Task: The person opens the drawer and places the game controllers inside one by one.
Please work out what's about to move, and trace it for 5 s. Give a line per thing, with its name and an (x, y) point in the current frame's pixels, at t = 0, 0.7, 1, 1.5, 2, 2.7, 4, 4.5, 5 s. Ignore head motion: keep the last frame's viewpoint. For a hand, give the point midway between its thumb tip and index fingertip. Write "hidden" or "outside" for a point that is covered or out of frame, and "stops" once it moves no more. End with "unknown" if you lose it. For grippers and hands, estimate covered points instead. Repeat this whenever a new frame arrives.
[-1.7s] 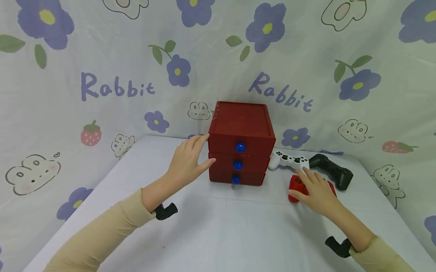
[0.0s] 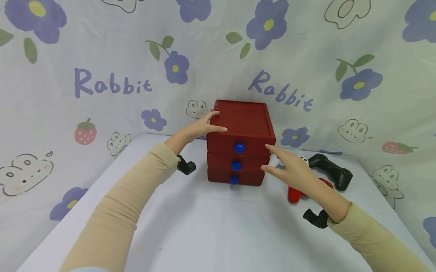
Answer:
red drawer with blue knob: (240, 144) (240, 144) (240, 144) (240, 144) (241, 147) (241, 154) (240, 173) (240, 177) (240, 177)
right hand: (258, 157) (235, 149) (229, 149) (228, 148) (227, 152) (227, 166) (226, 200) (225, 209) (241, 203)

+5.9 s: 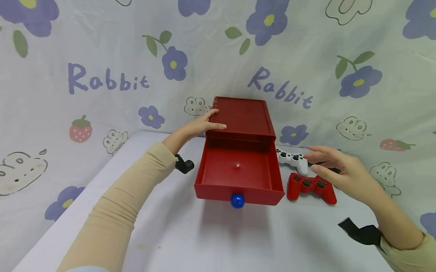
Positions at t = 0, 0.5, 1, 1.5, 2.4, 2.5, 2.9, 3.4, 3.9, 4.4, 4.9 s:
red game controller: (312, 185) (312, 185) (312, 185) (312, 184) (312, 183) (312, 181) (316, 165) (319, 145) (320, 124) (313, 116) (303, 109)
right hand: (305, 160) (305, 161) (304, 175) (300, 184) (301, 184) (301, 181) (304, 166) (309, 145) (309, 124) (302, 116) (290, 109)

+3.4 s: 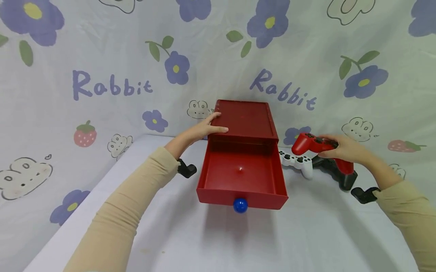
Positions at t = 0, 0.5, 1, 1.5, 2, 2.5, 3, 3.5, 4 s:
red game controller: (323, 147) (322, 125) (315, 117) (304, 111) (285, 118) (260, 133) (244, 145) (241, 157) (239, 164)
right hand: (313, 147) (313, 125) (305, 117) (292, 111) (272, 116) (250, 132) (236, 145) (229, 158) (229, 165)

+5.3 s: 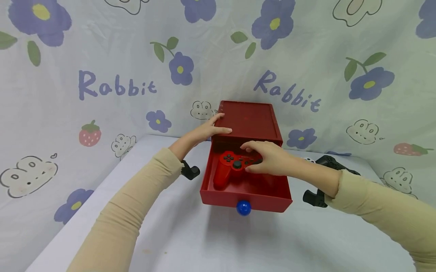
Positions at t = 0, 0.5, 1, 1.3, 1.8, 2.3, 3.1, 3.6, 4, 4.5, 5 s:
red drawer with blue knob: (245, 182) (245, 182) (245, 182) (245, 182) (245, 182) (247, 177) (246, 166) (246, 159) (246, 152) (246, 147) (246, 146)
right hand: (237, 159) (255, 167) (246, 213) (236, 217) (232, 214) (235, 205) (235, 184) (234, 173) (235, 161) (235, 153) (236, 151)

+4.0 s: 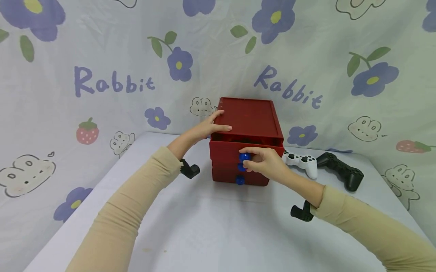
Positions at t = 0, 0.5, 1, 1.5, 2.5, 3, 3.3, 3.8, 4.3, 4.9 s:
red drawer with blue knob: (240, 165) (240, 165) (240, 165) (240, 165) (240, 165) (240, 162) (241, 163) (242, 168) (241, 172) (242, 179)
right hand: (235, 159) (235, 151) (236, 149) (239, 154) (235, 168) (233, 168) (233, 170) (233, 178) (232, 189) (232, 202)

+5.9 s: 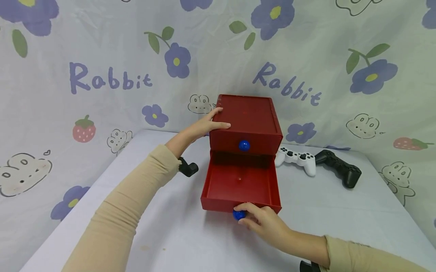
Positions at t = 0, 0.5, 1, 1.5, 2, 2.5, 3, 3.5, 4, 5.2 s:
right hand: (230, 220) (229, 222) (246, 209) (271, 170) (287, 134) (288, 132) (285, 142) (285, 151) (284, 156) (281, 158)

